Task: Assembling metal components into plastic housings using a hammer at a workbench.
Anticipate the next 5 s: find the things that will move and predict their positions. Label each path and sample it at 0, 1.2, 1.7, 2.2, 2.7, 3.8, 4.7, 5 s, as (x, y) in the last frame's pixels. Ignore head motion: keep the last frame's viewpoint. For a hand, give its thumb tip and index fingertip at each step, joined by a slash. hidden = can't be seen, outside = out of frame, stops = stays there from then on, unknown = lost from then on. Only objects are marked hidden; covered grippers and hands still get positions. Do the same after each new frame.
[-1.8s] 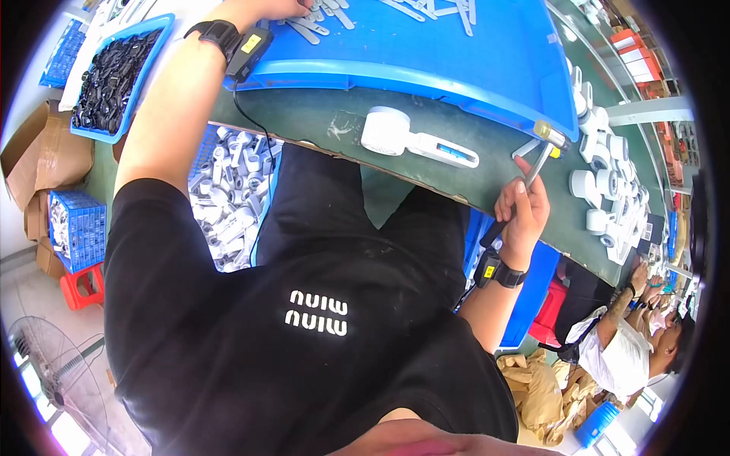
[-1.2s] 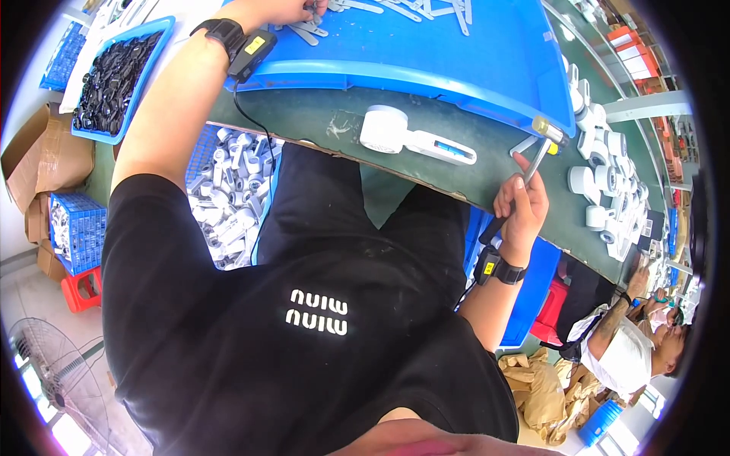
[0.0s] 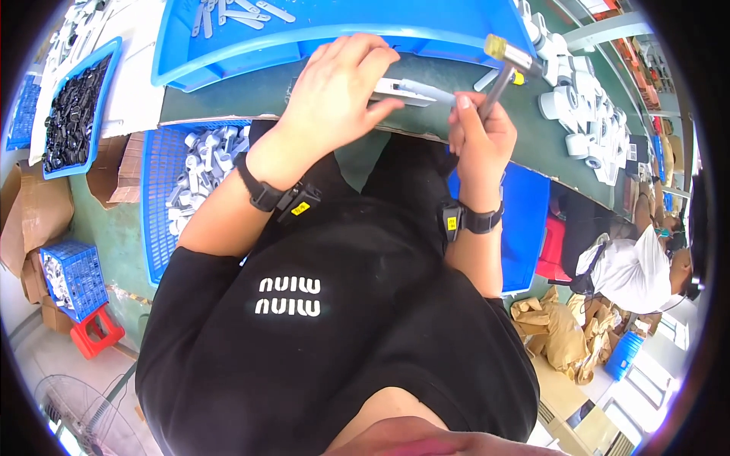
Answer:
small mallet with yellow and black head: (497, 88) (442, 65) (454, 73) (474, 107) (506, 118) (455, 118) (515, 131) (449, 124)
white plastic fan housing: (386, 88) (400, 89) (368, 81) (370, 79) (376, 82) (421, 91) (429, 90) (419, 90)
grey metal strip: (428, 91) (406, 85) (419, 88) (418, 87) (427, 96) (394, 98) stops
left hand: (394, 94)/(395, 57) (394, 94)/(388, 81) (396, 93)/(403, 87) (398, 90)/(404, 86) (404, 91)/(421, 78) (403, 105)/(391, 66) (404, 104)/(404, 88) (405, 108)/(392, 55)
right hand: (460, 96)/(456, 96) (421, 85)/(426, 86) (447, 97)/(446, 77) (469, 144)/(479, 107) (489, 146)/(508, 115) (461, 149)/(463, 111) (489, 155)/(511, 122) (446, 159)/(451, 120)

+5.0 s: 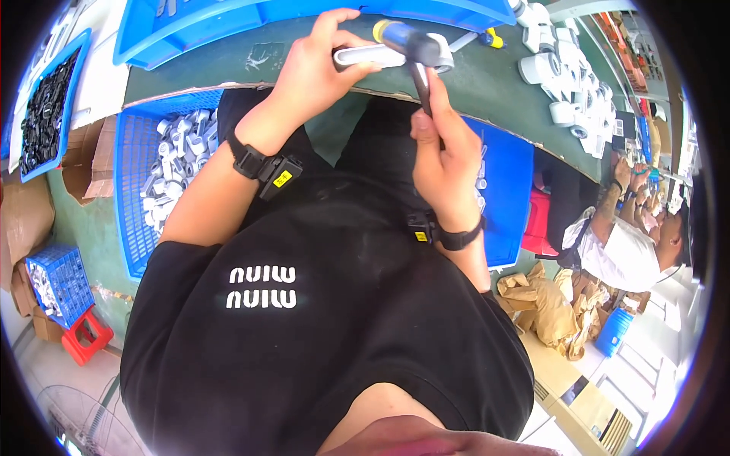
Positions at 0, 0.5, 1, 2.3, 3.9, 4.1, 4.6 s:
small mallet with yellow and black head: (420, 78) (499, 64) (530, 64) (352, 53) (501, 59) (487, 41) (477, 33)
white plastic fan housing: (390, 55) (389, 55) (188, 160) hidden hidden hidden hidden
white plastic fan housing: hidden hidden hidden (341, 44) (380, 45) stops
grey metal strip: hidden hidden hidden hidden outside (432, 53) (408, 46)
left hand: (373, 69)/(358, 15) (353, 71)/(348, 55) (164, 155)/(167, 155) (210, 194)/(195, 180) outside (402, 59)/(412, 50) (385, 55)/(384, 18)
right hand: (418, 116)/(421, 72) (486, 85)/(501, 64) (518, 74)/(547, 62) (361, 66)/(352, 18) (469, 68)/(455, 50) (452, 54)/(433, 42) (444, 42)/(443, 46)

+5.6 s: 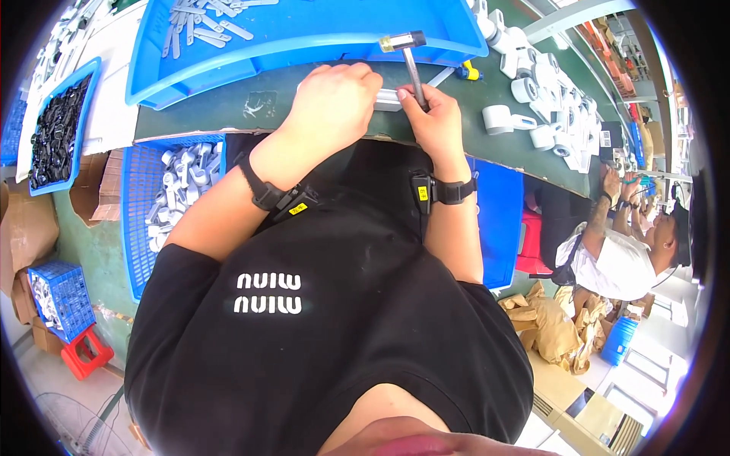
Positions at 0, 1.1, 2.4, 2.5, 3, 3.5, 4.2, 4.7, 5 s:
small mallet with yellow and black head: (413, 74) (471, 122) (426, 118) (424, 117) (458, 107) (409, 110) (389, 105) (454, 88) (456, 89)
white plastic fan housing: (381, 101) (352, 96) (354, 78) (352, 73) (381, 93) (380, 95) (374, 92) (376, 83) (336, 106)
grey metal strip: (388, 95) (393, 98) hidden hidden (355, 92) (354, 93) (339, 90) hidden hidden
left hand: (374, 97)/(361, 92) (376, 102)/(374, 99) (328, 101)/(330, 82) (325, 89)/(330, 71) (349, 100)/(351, 86) (351, 100)/(354, 87) (349, 102)/(346, 78) (385, 96)/(397, 53) (399, 117)/(397, 118)
right hand: (400, 93)/(402, 94) (460, 152)/(473, 117) (428, 144)/(430, 113) (428, 144)/(430, 113) (449, 136)/(461, 100) (420, 133)/(417, 100) (403, 134)/(397, 102) (449, 106)/(450, 82) (452, 110)/(450, 85)

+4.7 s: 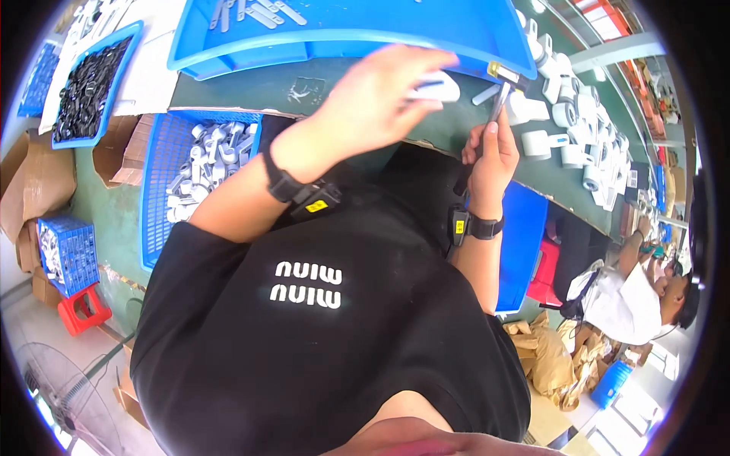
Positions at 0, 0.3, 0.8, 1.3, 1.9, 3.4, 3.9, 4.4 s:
small mallet with yellow and black head: (498, 105) (500, 107) (496, 117) (491, 116) (496, 125) hidden (499, 124) (495, 124)
white plastic fan housing: (427, 88) (380, 104) (398, 106) stops
left hand: (435, 102)/(453, 61) (443, 125)/(440, 126) (359, 29)/(363, 17) outside outside outside outside outside
right hand: (492, 123)/(495, 98) (495, 126)/(495, 101) (470, 127)/(471, 110) (465, 127)/(463, 114) (471, 134)/(468, 121) unknown

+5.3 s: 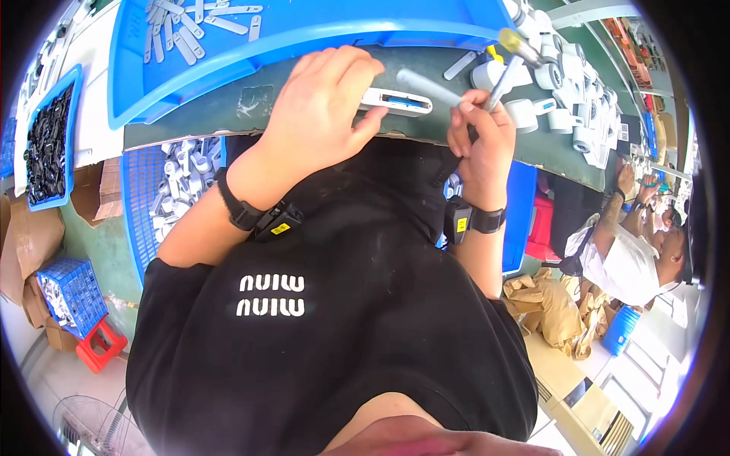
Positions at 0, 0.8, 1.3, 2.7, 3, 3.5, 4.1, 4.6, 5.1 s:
small mallet with yellow and black head: (502, 82) (449, 79) (437, 76) (489, 130) (489, 134) (517, 135) (502, 122) (431, 110) (471, 123)
white plastic fan housing: (374, 99) (382, 102) (396, 101) (363, 94) (415, 93) (416, 87) (417, 87) (402, 85) (412, 88)
grey metal strip: (429, 87) (400, 99) (405, 98) (414, 102) (406, 116) (391, 89) (394, 89) (370, 86) (374, 88)
left hand: (372, 95)/(382, 69) (378, 110)/(370, 96) (377, 101)/(378, 93) (381, 104)/(393, 92) (388, 126)/(406, 120) (377, 95)/(383, 88) (377, 93)/(385, 88) (379, 96)/(376, 69) (382, 99)/(378, 64)
right hand: (464, 102)/(460, 98) (424, 104)/(424, 91) (419, 101)/(413, 97) (472, 163)/(486, 128) (475, 166)/(491, 133) (488, 156)/(506, 123) (470, 150)/(489, 116) (452, 148)/(455, 112) (443, 150)/(449, 114)

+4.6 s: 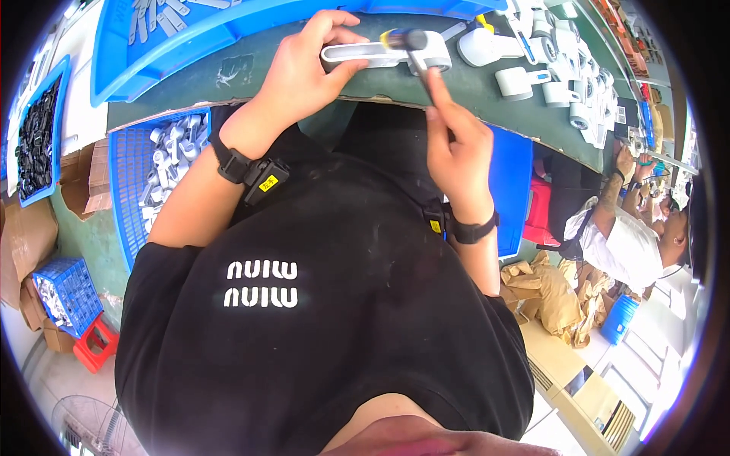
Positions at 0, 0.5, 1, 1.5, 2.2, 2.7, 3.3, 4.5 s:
small mallet with yellow and black head: (421, 72) (463, 82) (451, 72) (517, 73) (317, 90) (483, 61) (486, 82) (530, 93)
white plastic fan housing: (390, 52) (400, 56) (399, 56) (315, 88) hidden hidden hidden hidden
grey metal strip: (356, 51) (361, 53) (360, 56) (266, 93) hidden hidden hidden hidden
white plastic fan housing: (520, 82) (520, 82) (520, 82) (512, 79) (361, 61) (362, 67) stops
left hand: (366, 61)/(362, 33) (369, 64)/(364, 29) (366, 61)/(368, 43) (268, 97)/(273, 78) (163, 192)/(163, 193) (138, 166)/(163, 155) outside (198, 163)/(197, 160)
right hand: (444, 112)/(446, 73) (435, 112)/(439, 72) (449, 110)/(463, 70) (504, 88)/(533, 81) (326, 94)/(345, 60) (461, 79)/(455, 50) (454, 94)/(444, 65) (501, 95)/(495, 68)

